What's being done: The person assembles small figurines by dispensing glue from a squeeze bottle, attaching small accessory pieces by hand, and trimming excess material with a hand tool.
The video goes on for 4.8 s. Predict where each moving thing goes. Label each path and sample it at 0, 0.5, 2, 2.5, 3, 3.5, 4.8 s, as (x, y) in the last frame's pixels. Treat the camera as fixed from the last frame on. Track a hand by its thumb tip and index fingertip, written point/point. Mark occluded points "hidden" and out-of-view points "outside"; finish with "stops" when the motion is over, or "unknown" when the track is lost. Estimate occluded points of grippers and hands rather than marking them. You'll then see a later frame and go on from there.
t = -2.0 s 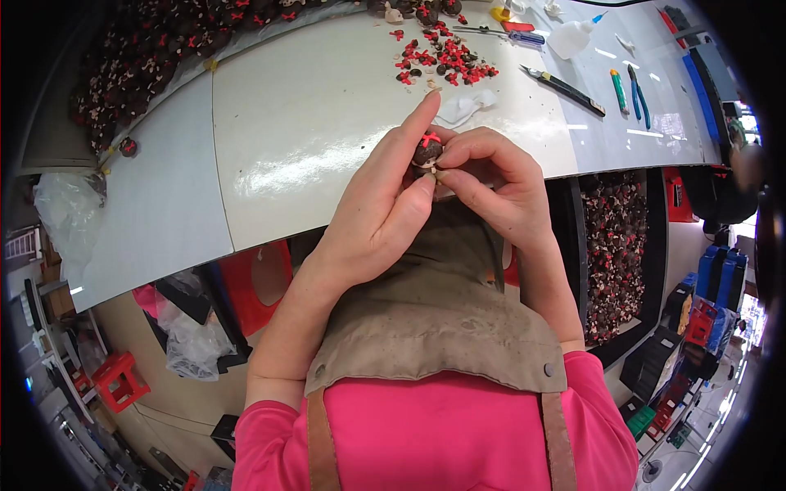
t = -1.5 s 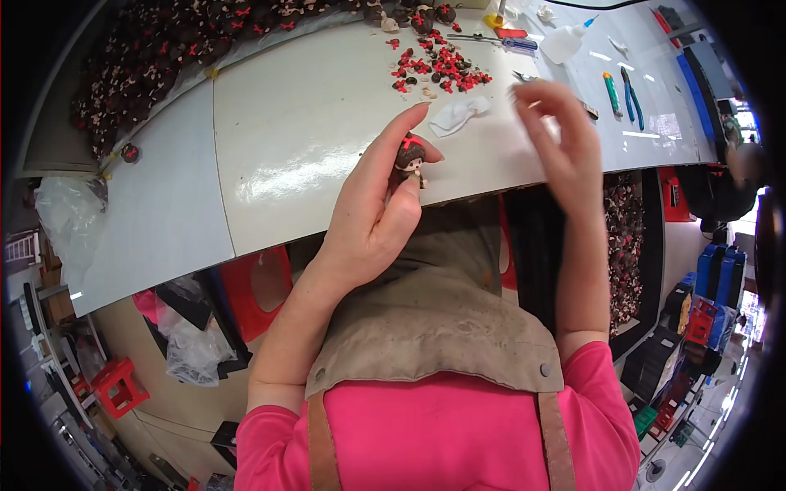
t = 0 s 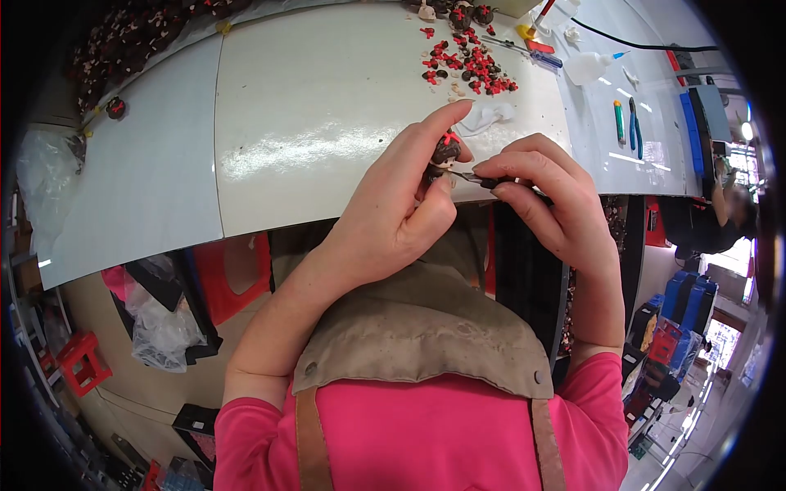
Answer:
black utility knife: (497, 183) (497, 182) (509, 173) (493, 180) (489, 175) (541, 146) (570, 130)
right hand: (500, 190)/(488, 169) (506, 188)/(491, 169) (499, 179)/(496, 152) (495, 187)/(485, 164) (491, 184)/(483, 161) (542, 156)/(542, 130) (475, 169)/(481, 147)

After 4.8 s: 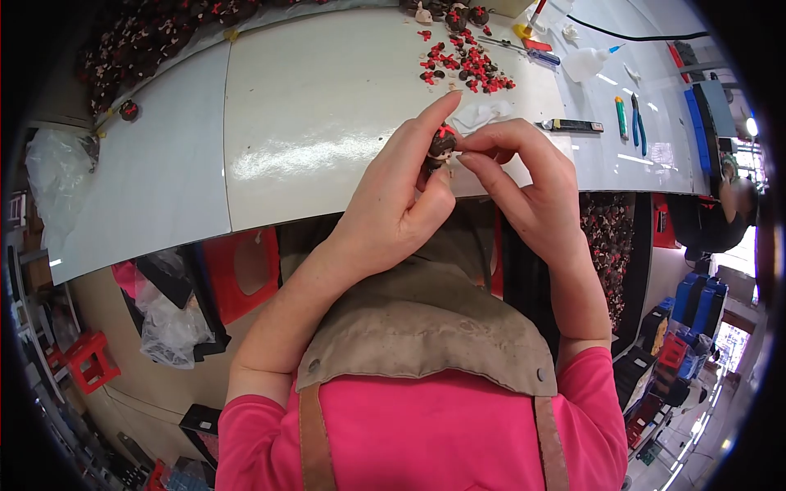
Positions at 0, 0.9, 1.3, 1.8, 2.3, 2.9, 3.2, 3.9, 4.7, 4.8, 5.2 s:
brown doll figurine with red bow: (440, 150) (450, 146) (450, 146) (457, 157) (445, 147) (449, 147) (450, 149) (449, 152) stops
left hand: (438, 178)/(452, 99) (435, 166)/(443, 105) (443, 161)/(450, 98) (456, 156)/(440, 94) (455, 181)/(442, 93) (434, 165)/(446, 95) stops
right hand: (469, 162)/(473, 140) (465, 207)/(471, 189) (460, 183)/(461, 177) (466, 203)/(475, 175) (457, 183)/(473, 153) (459, 178)/(474, 152) (458, 180)/(472, 153) (453, 186)/(473, 160) (452, 187)/(469, 163) (450, 186)/(471, 167) (451, 185)/(468, 159)

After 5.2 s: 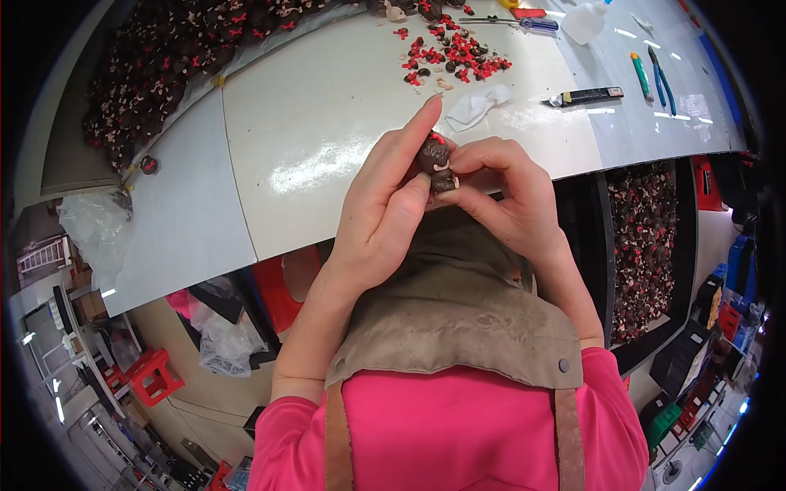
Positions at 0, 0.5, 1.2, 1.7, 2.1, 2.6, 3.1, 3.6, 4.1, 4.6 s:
brown doll figurine with red bow: (437, 163) (440, 159) (442, 155) (448, 157) (440, 153) (441, 158) (448, 183) (482, 184) hidden hidden
left hand: (417, 182)/(432, 107) (424, 187)/(427, 104) (467, 191)/(430, 109) (479, 191)/(441, 119) (467, 187)/(431, 115) (459, 185)/(440, 120) (437, 194)/(464, 150) (443, 179)/(438, 133) unknown
right hand: (448, 192)/(459, 163) (450, 192)/(467, 162) (472, 172)/(472, 157) (475, 169)/(476, 154) (471, 175)/(472, 151) (465, 182)/(455, 135) (450, 206)/(457, 151) (500, 209)/(517, 169) (658, 268)/(672, 248) (491, 211)/(497, 206)

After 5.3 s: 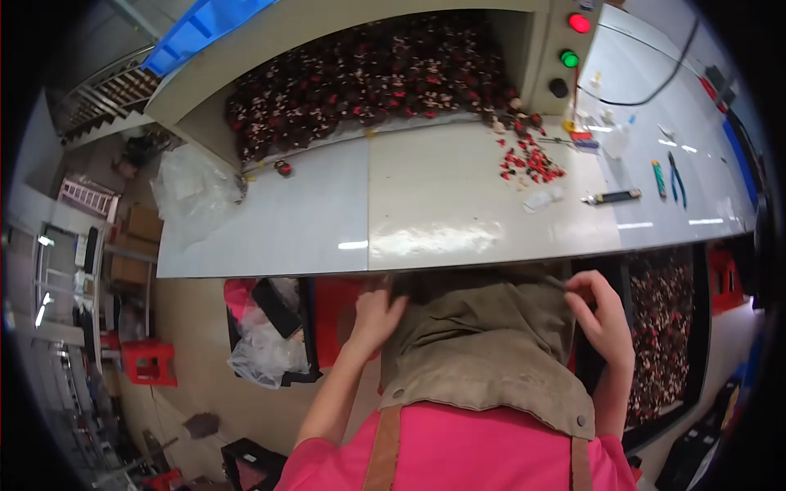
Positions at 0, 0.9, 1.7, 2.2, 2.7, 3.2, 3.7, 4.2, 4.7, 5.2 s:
brown doll head: hidden hidden (483, 199) (476, 203) (436, 169) (498, 102) (506, 102) hidden hidden hidden
left hand: (404, 297)/(393, 277) (340, 31)/(335, 26) (474, 208)/(481, 196) (460, 198)/(478, 185) (423, 168)/(431, 151) (495, 114)/(496, 94) (499, 113)/(502, 91) (363, 53)/(356, 36) (308, 111)/(310, 105) (301, 174)/(285, 163)
right hand: (571, 299)/(574, 289) (458, 242)/(457, 239) (487, 216)/(492, 201) (484, 221)/(491, 197) (487, 232)/(497, 209) (491, 230)/(496, 219) (485, 235)/(488, 222) (480, 232)/(485, 218) (484, 230)/(489, 219) (482, 232)/(485, 225)

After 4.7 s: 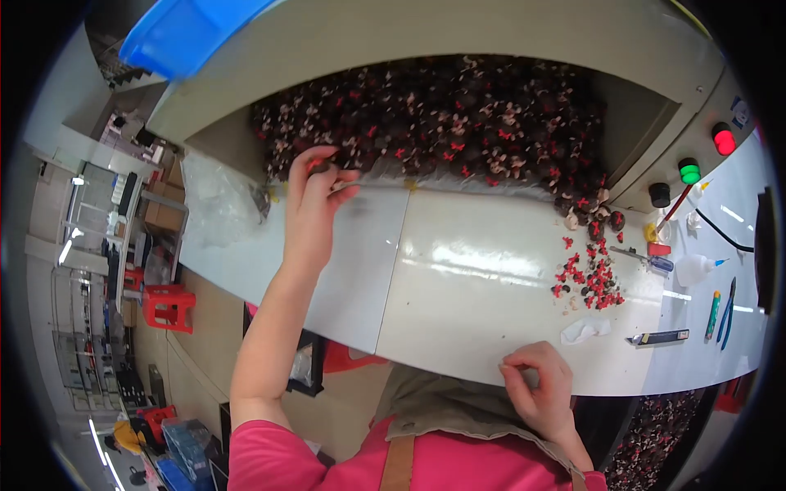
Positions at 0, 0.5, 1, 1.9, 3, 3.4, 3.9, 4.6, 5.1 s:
brown doll figurine with red bow: (311, 209) (313, 213) (366, 247) (522, 343) (518, 345) (517, 339) (513, 335) (519, 344) (527, 347)
glue squeeze bottle with blue nozzle: (695, 270) (695, 270) (695, 270) (695, 270) (695, 270) (695, 270) (695, 270) (699, 368) (595, 398)
left hand: (329, 164)/(335, 147) (323, 219)/(308, 198) (357, 161)/(370, 152) (512, 332)/(535, 319) (511, 339)/(532, 318) (515, 350)/(529, 316) (519, 356)/(525, 304) (524, 363)/(535, 313) (526, 362)/(538, 319)
right hand: (505, 367)/(512, 363) (503, 363)/(508, 361) (497, 360)/(501, 358) (521, 369)/(536, 356) (520, 371)/(528, 365) (521, 369)/(531, 362) (708, 329)/(727, 322) (687, 362)/(698, 345) (574, 409)/(604, 384)

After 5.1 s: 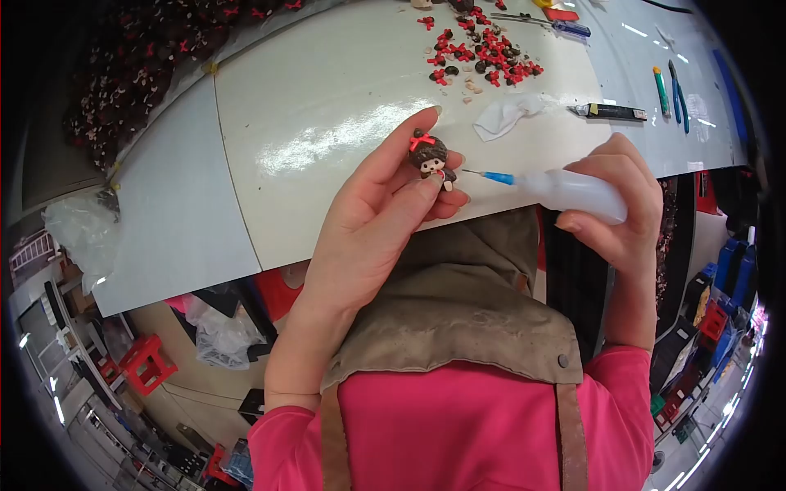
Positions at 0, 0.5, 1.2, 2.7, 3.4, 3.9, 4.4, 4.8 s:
brown doll figurine with red bow: (431, 161) (431, 162) (434, 163) (450, 161) (448, 158) (454, 160) (457, 161) (461, 164)
glue squeeze bottle with blue nozzle: (575, 194) (547, 189) (550, 189) (624, 54) stops
small white cloth: (508, 115) (508, 115) (508, 115) (508, 115) (450, 180) (470, 182) (491, 115) (491, 100)
left hand: (437, 177)/(426, 117) (435, 182)/(428, 117) (435, 183)/(431, 118) (458, 199)/(439, 122) (457, 200)/(444, 129) (466, 201)/(446, 129) (472, 200)/(448, 132) (459, 198)/(445, 129)
right hand: (550, 222)/(575, 171) (530, 213)/(553, 169) (535, 213)/(559, 167) (627, 98)/(636, 76) (492, 190)/(469, 172) (508, 186)/(488, 165) (515, 154)/(502, 119) (481, 185)/(467, 130)

